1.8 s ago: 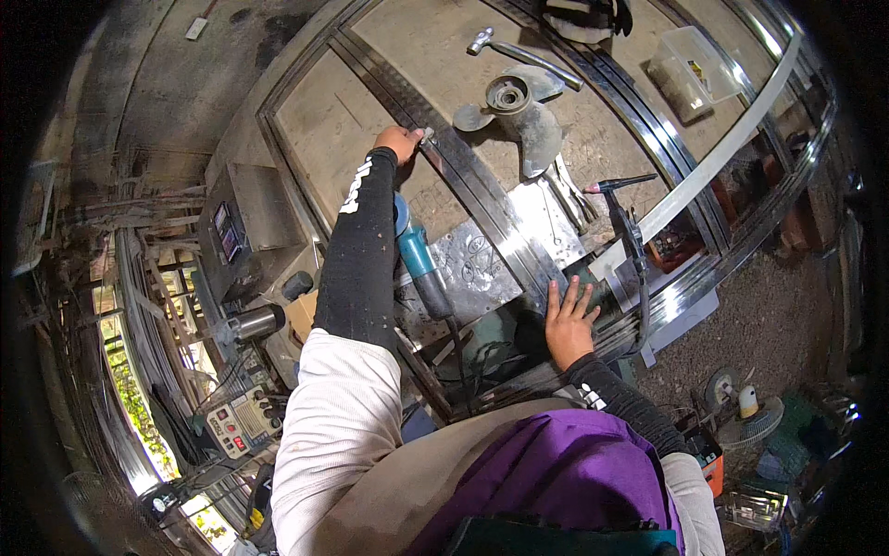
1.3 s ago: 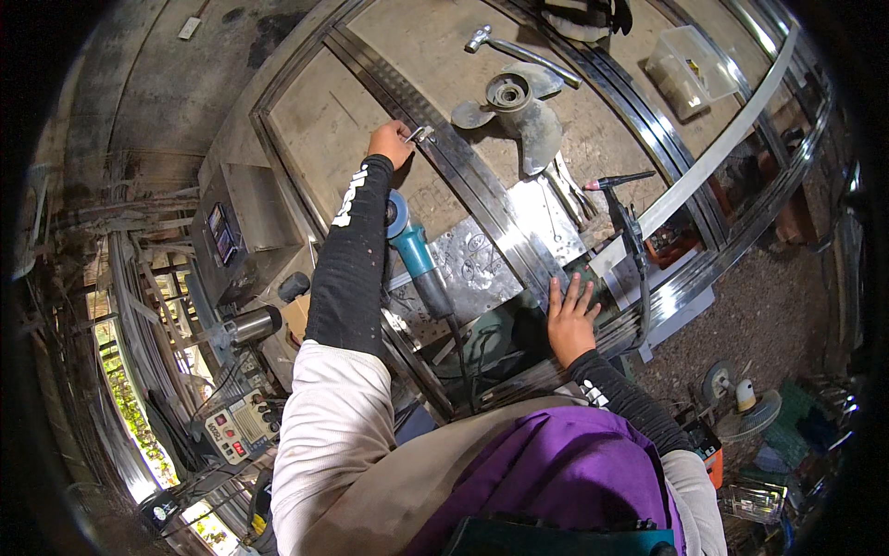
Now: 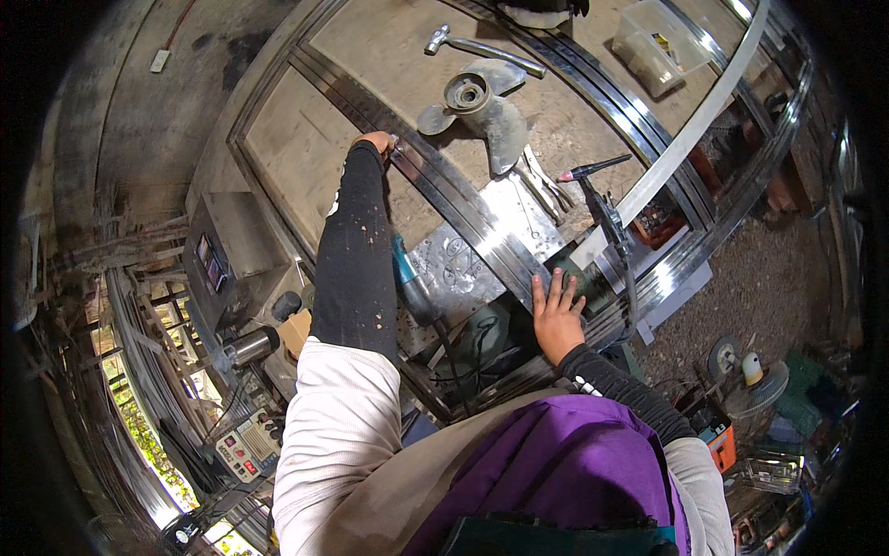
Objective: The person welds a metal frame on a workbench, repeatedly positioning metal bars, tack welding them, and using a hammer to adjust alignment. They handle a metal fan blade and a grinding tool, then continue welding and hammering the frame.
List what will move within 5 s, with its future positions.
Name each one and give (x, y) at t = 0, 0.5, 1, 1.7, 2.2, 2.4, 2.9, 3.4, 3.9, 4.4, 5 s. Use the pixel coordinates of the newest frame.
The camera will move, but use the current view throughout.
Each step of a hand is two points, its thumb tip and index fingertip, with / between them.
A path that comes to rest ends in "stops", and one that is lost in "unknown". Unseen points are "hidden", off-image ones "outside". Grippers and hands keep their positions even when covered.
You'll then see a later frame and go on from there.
short steel pin tool: (392, 143) (396, 142) (393, 142) (375, 154) stops
small steel wrench: hidden hidden hidden hidden (543, 185) (527, 201) (415, 152) (424, 149) (414, 164) (414, 161) (402, 178)
left hand: (392, 143)/(383, 150) (387, 137)/(383, 146) (389, 143)/(384, 149) (462, 189)/(453, 211) (463, 189)/(456, 207) (466, 186)/(460, 205) (459, 201)/(458, 201) (465, 200)/(462, 201) (475, 189)/(459, 199) (478, 191)/(477, 197) (473, 192)/(467, 199)
right hand: (547, 308)/(541, 275) (547, 309)/(542, 275) (547, 309)/(542, 275) (548, 305)/(551, 273) (549, 206)/(553, 207) (532, 222)/(536, 212) (428, 152)/(438, 146) (436, 151)/(447, 146) (420, 161)/(428, 162) (421, 161)/(427, 163) (401, 166)/(423, 164)

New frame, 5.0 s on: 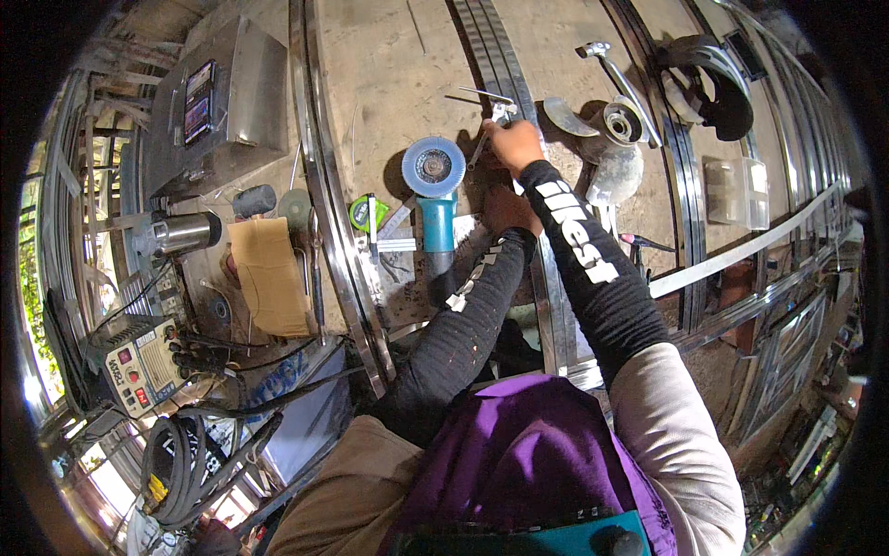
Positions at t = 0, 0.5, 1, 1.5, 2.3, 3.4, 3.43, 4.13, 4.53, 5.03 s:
small steel wrench: (485, 139) (472, 127) stops
left hand: (519, 190)/(507, 192) (536, 194)/(508, 187) (544, 192)/(512, 197) (539, 191)/(512, 197) (533, 195)/(513, 197) (468, 392)/(462, 392) (466, 392)/(460, 392) (456, 386)/(450, 381) (398, 361)/(360, 340) (409, 347)/(388, 333)
right hand: (485, 126)/(501, 137) (515, 101)/(517, 83) (523, 110)/(495, 95) (522, 114)/(499, 98) (555, 228)/(557, 220) (542, 392)/(541, 385) (538, 389)/(537, 382) (534, 370)/(536, 362) (540, 361)/(548, 355) (537, 371)/(548, 363)

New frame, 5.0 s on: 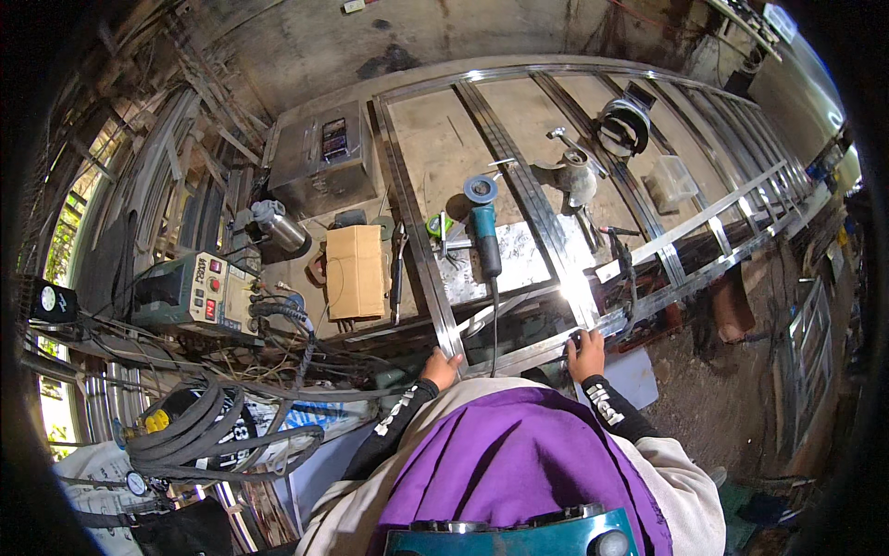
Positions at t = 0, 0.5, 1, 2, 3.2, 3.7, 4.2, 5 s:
large welded steel frame: (629, 188) (637, 201) (637, 201) (635, 197) (633, 197) (624, 185) (615, 185) (603, 165)
left hand: (460, 355)/(439, 353) (458, 355)/(448, 360) (456, 354)/(451, 360) (453, 354)/(439, 367) (454, 353)/(441, 368) (441, 351)/(440, 364) (427, 338)/(421, 351) (533, 290)/(530, 305)
right hand: (572, 341)/(579, 333) (568, 341)/(576, 335) (569, 341)/(577, 333) (568, 337)/(576, 333) (570, 333)/(578, 328) (573, 352)/(578, 338) (575, 479)/(574, 483) (629, 453)/(626, 454)

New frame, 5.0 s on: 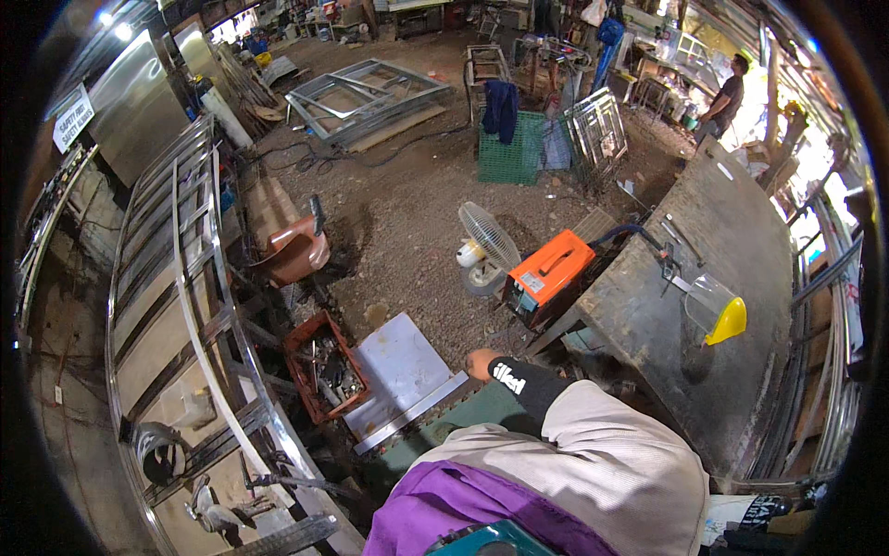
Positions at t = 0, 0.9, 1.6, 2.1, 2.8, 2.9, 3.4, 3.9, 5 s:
large welded steel frame: (201, 452) (220, 430) (209, 465) (201, 453) (203, 437) (202, 438) (199, 466) (200, 481) (200, 477)
left hand: (339, 526)/(354, 522) outside outside outside outside outside outside outside outside
right hand: (476, 371)/(478, 369) (426, 379)/(431, 371) (362, 518)/(365, 508) (376, 513)/(372, 497) (385, 503)/(389, 498) (384, 504)/(387, 499) (368, 514)/(365, 501) (333, 515)/(341, 504) (334, 512)/(342, 502)

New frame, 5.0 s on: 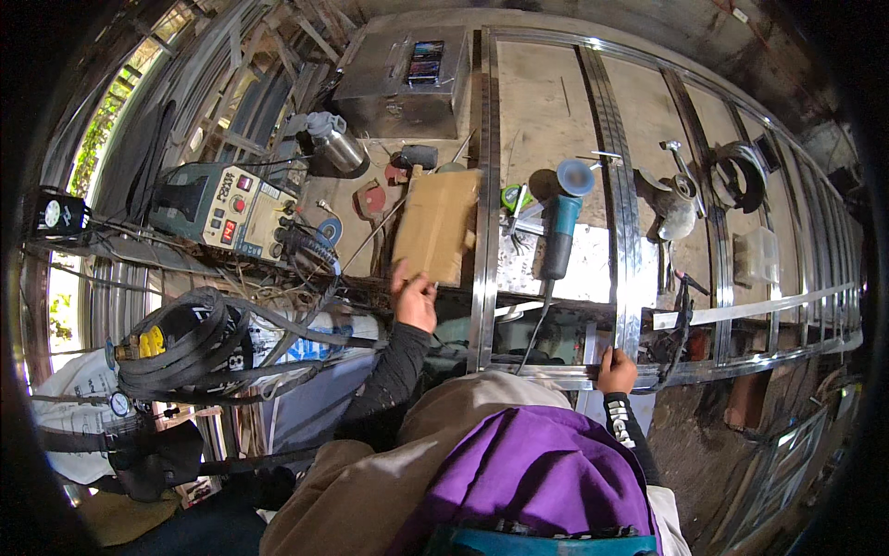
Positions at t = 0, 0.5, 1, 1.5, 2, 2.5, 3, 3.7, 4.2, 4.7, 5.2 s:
long bent metal rod: (372, 234) (372, 234) (404, 206) (407, 168) (451, 201) (408, 228) (417, 257) (394, 316) (365, 288) (539, 148) (696, 177)
brown cardboard sheet: (436, 227) (477, 215) (500, 193) stops
large welded steel frame: (718, 234) (718, 232) (723, 246) (721, 251) (722, 254) (720, 245) (721, 251) (720, 255) (724, 260) (720, 266) (723, 271)
left hand: (423, 277)/(410, 260) (460, 280)/(443, 248) (371, 247)/(356, 240) (381, 215)/(378, 217) (412, 236)/(411, 239) (397, 214)/(403, 220) (393, 231)/(402, 234) (352, 262)/(368, 298) (355, 237)/(365, 275) (539, 141)/(510, 184) (634, 161)/(607, 179)

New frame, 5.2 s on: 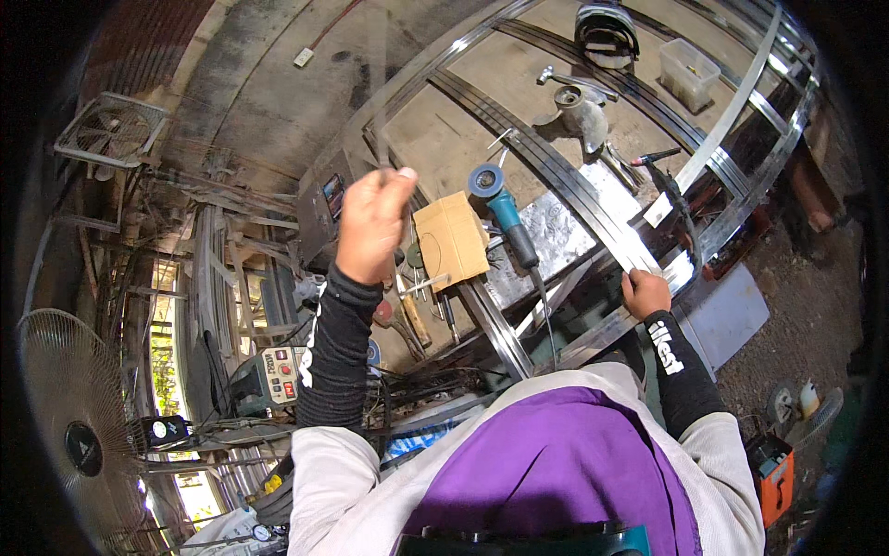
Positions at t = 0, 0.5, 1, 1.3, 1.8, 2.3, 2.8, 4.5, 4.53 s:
long bent metal rod: (383, 167) (353, 193) (417, 301) (437, 317) (431, 337) (475, 322) (560, 270) (588, 311) (588, 316)
large welded steel frame: (667, 118) (661, 108) stops
left hand: (406, 175)/(402, 205) (387, 209)/(382, 239) (418, 337)/(434, 343) (436, 349)/(450, 349) (439, 350)/(463, 352) (464, 324)/(492, 323) (628, 305)/(609, 274) (463, 318)/(482, 310) (458, 325)/(477, 317)
right hand: (624, 276)/(633, 282) (626, 275)/(634, 284) (626, 277)/(635, 283) (628, 276)/(638, 284) (588, 317)/(577, 288) (620, 311)/(621, 321) (644, 277)/(645, 292) (641, 283)/(648, 281) (642, 287)/(649, 284)

